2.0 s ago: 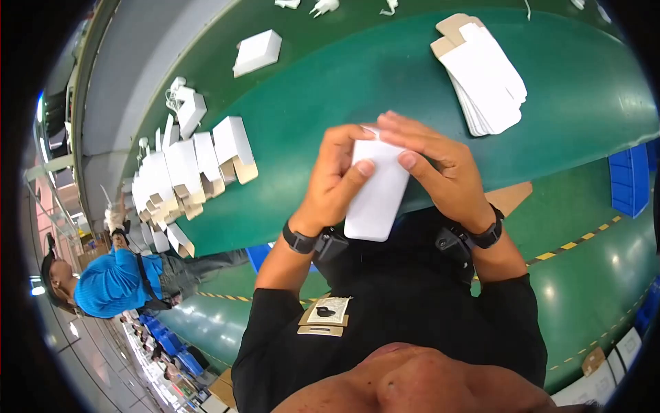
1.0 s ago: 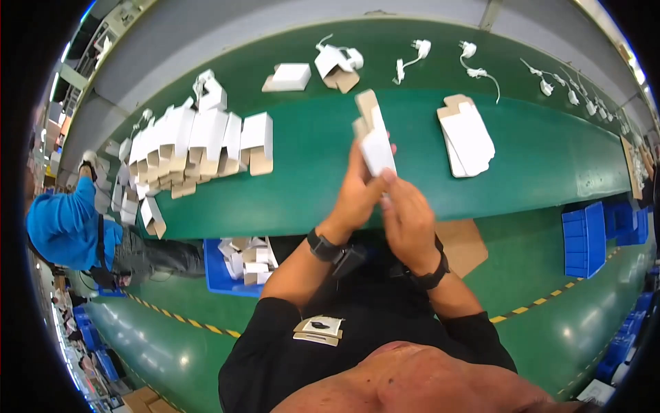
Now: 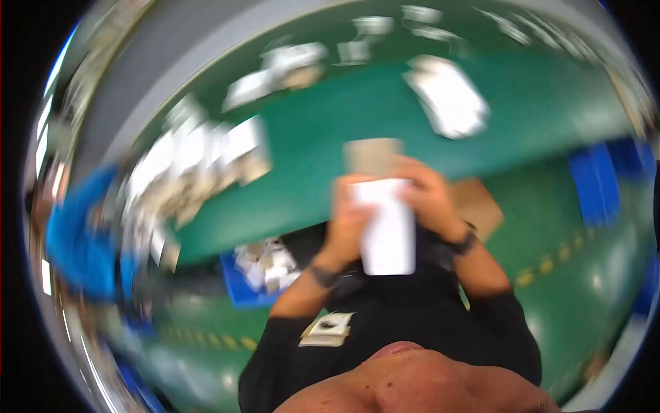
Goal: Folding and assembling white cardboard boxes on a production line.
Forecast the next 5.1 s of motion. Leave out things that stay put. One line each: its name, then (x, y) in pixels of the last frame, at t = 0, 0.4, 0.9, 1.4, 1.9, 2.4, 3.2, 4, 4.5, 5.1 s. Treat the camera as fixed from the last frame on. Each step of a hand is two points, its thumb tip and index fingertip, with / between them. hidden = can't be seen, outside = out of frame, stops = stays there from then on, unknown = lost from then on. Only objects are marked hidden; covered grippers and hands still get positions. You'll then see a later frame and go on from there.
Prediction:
white cardboard box: (384, 215) (313, 285) (330, 288) (334, 285) (348, 185) (292, 69) (242, 99) stops
white cardboard box: hidden hidden hidden hidden hidden (452, 97) (392, 216) (405, 232) stops
left hand: (376, 207)/(368, 180) (361, 204)/(340, 174) (402, 219)/(382, 174) (401, 212)/(390, 179) (372, 175)/(382, 150) (290, 70)/(289, 76) (391, 242)/(397, 179) (391, 212)/(375, 176) (400, 224)/(371, 180) (402, 228)/(385, 188)
right hand: (398, 195)/(387, 183) (380, 177)/(368, 163) (407, 176)/(402, 169) (414, 180)/(405, 173) (413, 141)/(402, 124) (451, 116)/(456, 100) (415, 188)/(412, 169) (422, 200)/(409, 184) (421, 203)/(411, 191) (420, 205)/(413, 194)

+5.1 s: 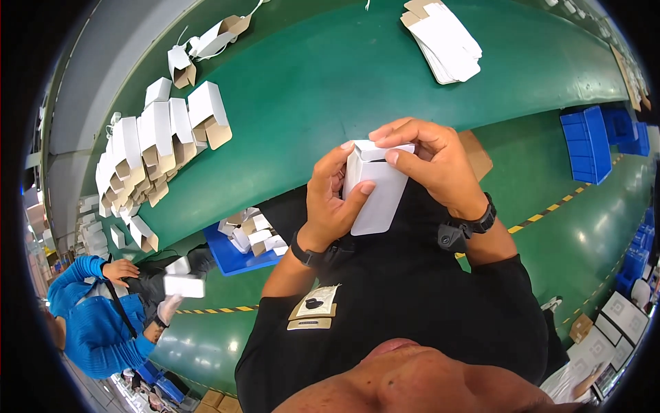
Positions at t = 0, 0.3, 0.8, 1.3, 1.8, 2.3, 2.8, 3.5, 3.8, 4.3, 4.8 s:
white cardboard box: (377, 188) (375, 184) (321, 153) (229, 27) (255, 21) stops
white cardboard box: hidden hidden hidden hidden (452, 38) (341, 164) (371, 202) (403, 214) (422, 210) (446, 181) (404, 123)
left hand: (373, 186)/(349, 141) (361, 177)/(350, 135) (276, 148)/(296, 119) (232, 34)/(213, 37) (333, 106)/(333, 80) (292, 176)/(321, 131) (330, 183)/(326, 126) (345, 170)/(340, 131) (365, 176)/(347, 128) (389, 178)/(382, 137) (373, 136)/(366, 104)
right hand: (392, 159)/(382, 147) (392, 158)/(378, 144) (332, 111)/(320, 90) (384, 70)/(401, 45) (412, 68)/(420, 54) (344, 179)/(340, 148) (366, 168)/(361, 152) (386, 163)/(373, 153) (392, 168)/(382, 157) (426, 156)/(417, 140) (410, 131)/(391, 109)

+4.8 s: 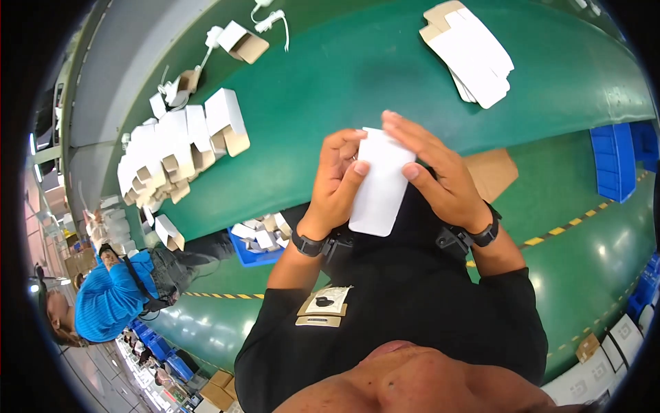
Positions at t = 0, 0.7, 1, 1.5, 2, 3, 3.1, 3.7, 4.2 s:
white cardboard box: (379, 183) (250, 21) (194, 75) stops
white cardboard box: hidden (450, 50) (337, 84) (355, 229) (371, 228) (373, 241) (373, 240) (374, 202) (275, 8)
left hand: (370, 169)/(365, 134) (264, 16)/(254, 6) (315, 117)/(350, 70) (318, 236)/(361, 178) (344, 210)/(354, 154) (375, 225)/(364, 173) (374, 225)/(362, 173) (366, 190)/(362, 150) (286, 22)/(275, 3)
right hand: (405, 169)/(387, 144) (423, 80)/(435, 74) (368, 159)/(380, 144) (380, 217)/(387, 195) (380, 199)/(368, 174) (393, 194)/(385, 185) (392, 193)/(384, 184) (394, 180)/(381, 164) (469, 83)/(474, 57)

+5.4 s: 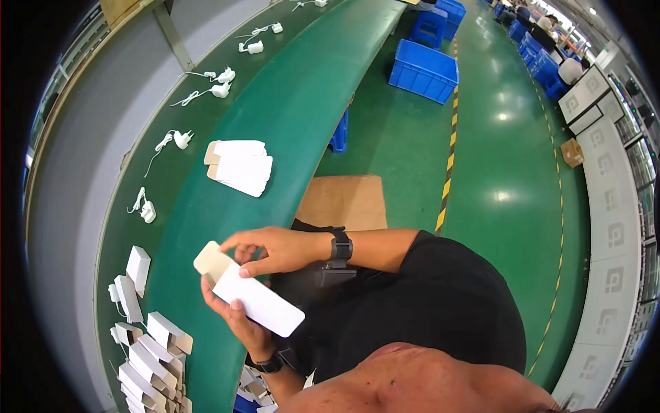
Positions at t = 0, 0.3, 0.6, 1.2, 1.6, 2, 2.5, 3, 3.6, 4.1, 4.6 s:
white cardboard box: (253, 294) (262, 296) (261, 300) (263, 289) (218, 272) (122, 264) (128, 314) stops
white cardboard box: hidden hidden hidden hidden hidden (234, 166) (190, 214) (250, 287) (263, 294) (261, 297) (265, 292)
left hand: (231, 300)/(213, 276) (235, 300)/(225, 279) (240, 292)/(213, 279) (257, 288)/(231, 271) (214, 273)/(196, 264) (135, 241)/(120, 246) (210, 223)/(194, 217) (266, 284)/(250, 251) (251, 276)/(231, 261) (255, 295)/(224, 274) (253, 290)/(233, 275)
right hand: (245, 275)/(235, 261) (243, 279)/(231, 273) (242, 272)/(237, 269) (259, 262)/(247, 263) (245, 218)/(228, 201) (264, 167)/(256, 154) (242, 198)/(233, 191) (269, 249)/(258, 244) (256, 246)/(242, 240) (243, 273)/(235, 272) (246, 269)/(237, 271)

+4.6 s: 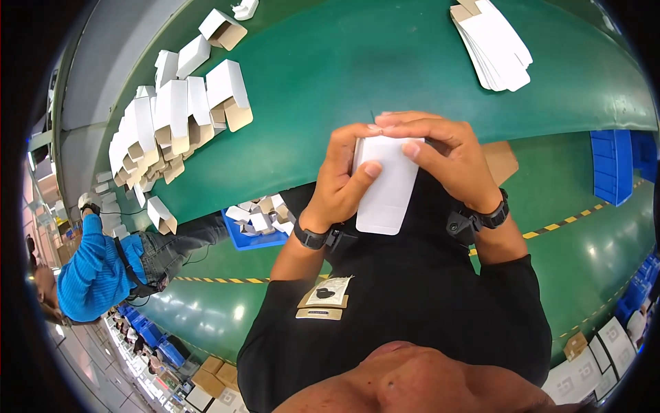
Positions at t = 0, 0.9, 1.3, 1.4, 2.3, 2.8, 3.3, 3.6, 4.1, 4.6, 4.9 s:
white cardboard box: (387, 184) (249, 16) stops
white cardboard box: hidden (492, 28) (303, 166) (323, 200) (413, 239) (397, 233) (401, 224) (413, 221) (434, 154) outside outside
left hand: (381, 171)/(376, 131) (346, 1)/outside (333, 145)/(359, 85) (330, 184)/(374, 114) (391, 185)/(386, 139) (399, 204)/(372, 137) (398, 207)/(386, 154) (401, 204)/(397, 156) (388, 146)/(382, 109) outside/(269, 1) (266, 12)/(260, 12)
right hand: (404, 148)/(391, 137) (506, 58)/(510, 45) (391, 137)/(381, 109) (403, 118)/(400, 91) (426, 178)/(417, 143) (419, 186)/(411, 171) (413, 176)/(406, 164) (425, 177)/(417, 167) (425, 142)/(418, 123) (485, 71)/(492, 49) (492, 70)/(494, 52)

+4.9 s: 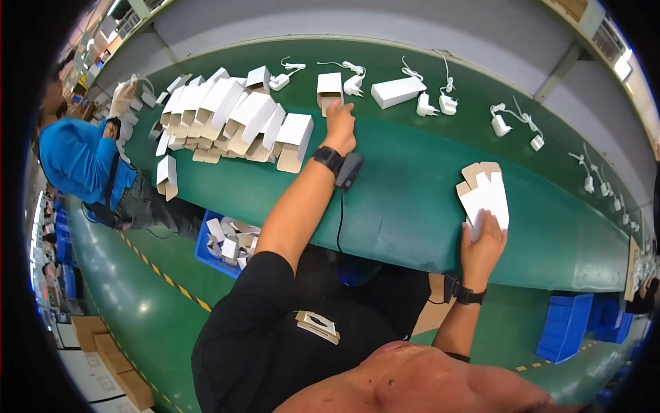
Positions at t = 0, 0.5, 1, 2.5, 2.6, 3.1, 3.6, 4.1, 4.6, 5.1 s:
white cardboard box: (485, 199) (415, 186) (383, 273) (372, 280) (371, 281) (383, 145) (409, 97) stops
white cardboard box: hidden hidden hidden hidden hidden (488, 190) (466, 180) (381, 249) (382, 258) (373, 271)
left hand: (355, 99)/(350, 94) (420, 237)/(428, 193) (379, 282)/(403, 239) (376, 277)/(382, 235) (377, 273)/(382, 236) (379, 119)/(376, 117) (415, 145)/(414, 133) (365, 272)/(395, 233) (384, 252)/(382, 201) (379, 255)/(374, 216)
right hand: (477, 226)/(485, 214) (427, 248)/(428, 230) (418, 280)/(415, 254) (397, 259)/(392, 248) (396, 260)/(391, 248) (472, 209)/(489, 193) (464, 226)/(472, 211) (409, 243)/(415, 228) (403, 259)/(410, 235) (400, 245)/(400, 229)

